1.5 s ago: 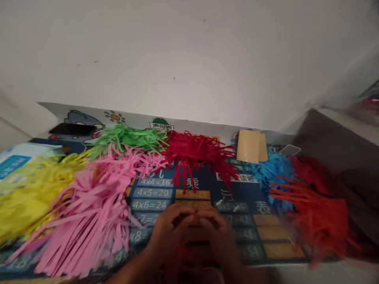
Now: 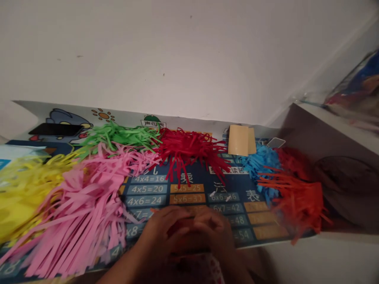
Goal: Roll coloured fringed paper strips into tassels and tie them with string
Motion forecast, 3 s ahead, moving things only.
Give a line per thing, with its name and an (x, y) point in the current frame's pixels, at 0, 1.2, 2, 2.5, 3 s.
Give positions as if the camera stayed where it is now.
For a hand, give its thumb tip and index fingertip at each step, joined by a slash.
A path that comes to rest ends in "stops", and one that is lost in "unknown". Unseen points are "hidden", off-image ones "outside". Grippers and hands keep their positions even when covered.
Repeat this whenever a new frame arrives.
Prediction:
orange fringed paper tassel: (179, 237) (175, 262) (179, 222) (189, 249) (186, 255)
white string with stiff tip: hidden hidden (267, 236) (234, 257) hidden
left hand: (188, 225)/(191, 220) (193, 241)/(193, 243) (208, 258)/(204, 259) (204, 224)/(202, 221) (200, 225)/(196, 221)
right hand: (194, 223)/(196, 228) (223, 279)/outside (317, 216)/(311, 213) (236, 222)/(232, 231) (205, 226)/(200, 234)

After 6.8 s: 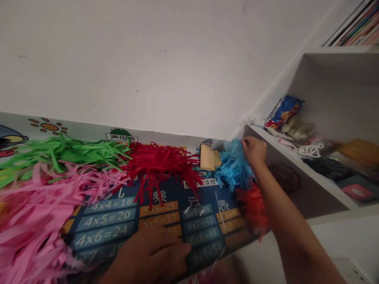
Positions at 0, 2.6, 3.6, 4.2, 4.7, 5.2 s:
blue fringed paper strip: (236, 154) (168, 240) (162, 230) (165, 228) (163, 226) (165, 223)
left hand: (177, 271)/(190, 256) (156, 256)/(161, 240) (145, 222)/(139, 233) (149, 224)/(152, 225) (151, 242)/(150, 238) (153, 232)/(156, 230)
right hand: (246, 142)/(245, 141) (202, 233)/(204, 215) (177, 218)/(178, 223) (180, 215)/(181, 213) (177, 234)/(173, 226) (178, 223)/(173, 220)

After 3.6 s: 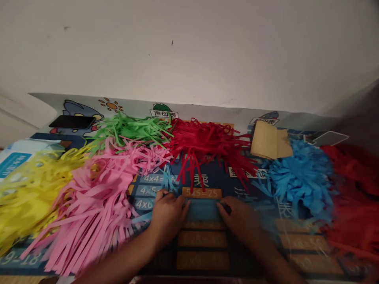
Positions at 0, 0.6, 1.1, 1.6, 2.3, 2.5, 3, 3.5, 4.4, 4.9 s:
blue fringed paper strip: (203, 211) (207, 210) (205, 209) (207, 206) (202, 203) (202, 203) (203, 203) (201, 203) (203, 201) (199, 199)
left hand: (187, 199)/(182, 206) (191, 202)/(193, 203) (193, 219)/(192, 215) (194, 213)/(198, 211) (190, 198)/(186, 205) (189, 198)/(185, 204) (194, 208)/(194, 209) (188, 205)/(193, 207) (191, 205)/(198, 204) (193, 200)/(195, 202)
right hand: (220, 203)/(220, 208) (223, 201)/(225, 199) (220, 222)/(216, 212) (221, 210)/(216, 205) (216, 201)/(220, 203) (216, 202)/(219, 204) (217, 207)/(214, 208) (212, 203)/(213, 205) (214, 203)/(214, 203) (205, 199)/(204, 198)

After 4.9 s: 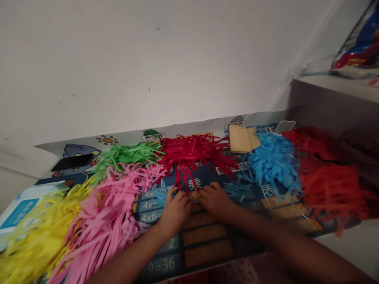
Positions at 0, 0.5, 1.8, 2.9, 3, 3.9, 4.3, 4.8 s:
blue fringed paper strip: (196, 201) (195, 201) (203, 240) (188, 236) (188, 243) (191, 252) (191, 253) (190, 257)
left hand: (191, 204)/(193, 205) (184, 201)/(187, 201) (195, 221)/(199, 220) (182, 209)/(184, 216) (189, 211)/(188, 219) (200, 218)/(201, 222) (201, 219)/(202, 225) (200, 222)/(200, 227)
right hand: (201, 200)/(201, 200) (206, 198)/(208, 198) (199, 221)/(203, 226) (244, 174)/(240, 175) (244, 175)/(240, 176) (206, 216)/(203, 219) (205, 218)/(203, 218) (209, 220)/(204, 222)

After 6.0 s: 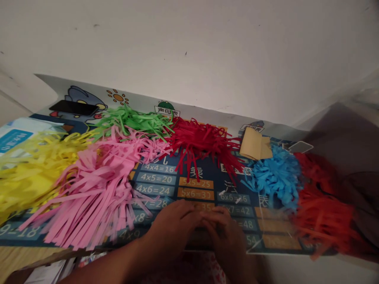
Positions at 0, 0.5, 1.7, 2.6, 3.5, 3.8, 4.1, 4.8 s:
white string with stiff tip: (262, 221) (262, 221) (262, 221) (262, 221) (217, 218) (204, 199) (199, 199) (200, 213)
blue fringed paper strip: (195, 229) (196, 230) (196, 233) (194, 226) (198, 261) (185, 250) (183, 247) (182, 236)
left hand: (196, 220)/(203, 222) (196, 217)/(200, 221) (195, 221)/(204, 227) (201, 223)/(199, 226) (216, 244)/(207, 244) (202, 225)/(196, 223) (203, 223)/(198, 225) (190, 210)/(186, 207)
right hand: (206, 218)/(203, 216) (203, 219)/(196, 224) (207, 223)/(203, 225) (218, 222)/(214, 220) (222, 204)/(221, 200) (204, 200)/(206, 193) (198, 200)/(202, 194) (204, 214)/(202, 221)

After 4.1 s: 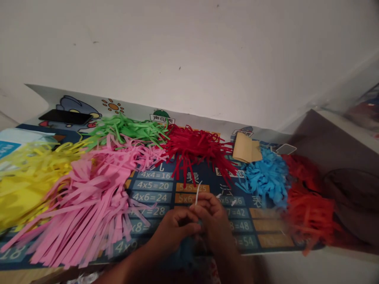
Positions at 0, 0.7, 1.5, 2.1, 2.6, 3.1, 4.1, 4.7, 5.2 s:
white string with stiff tip: (197, 204) (198, 217) (192, 216) hidden hidden hidden hidden hidden hidden
blue fringed paper strip: (184, 252) (181, 241) (183, 248) hidden hidden hidden hidden hidden hidden
red fringed paper strip: hidden hidden hidden hidden (196, 145) (201, 143) (190, 141) (187, 140) (192, 143)
left hand: (202, 227)/(197, 229) (189, 214)/(184, 212) (192, 223)/(186, 219) unknown
right hand: (196, 204)/(199, 198) (202, 218)/(200, 224) (195, 221)/(193, 218) unknown

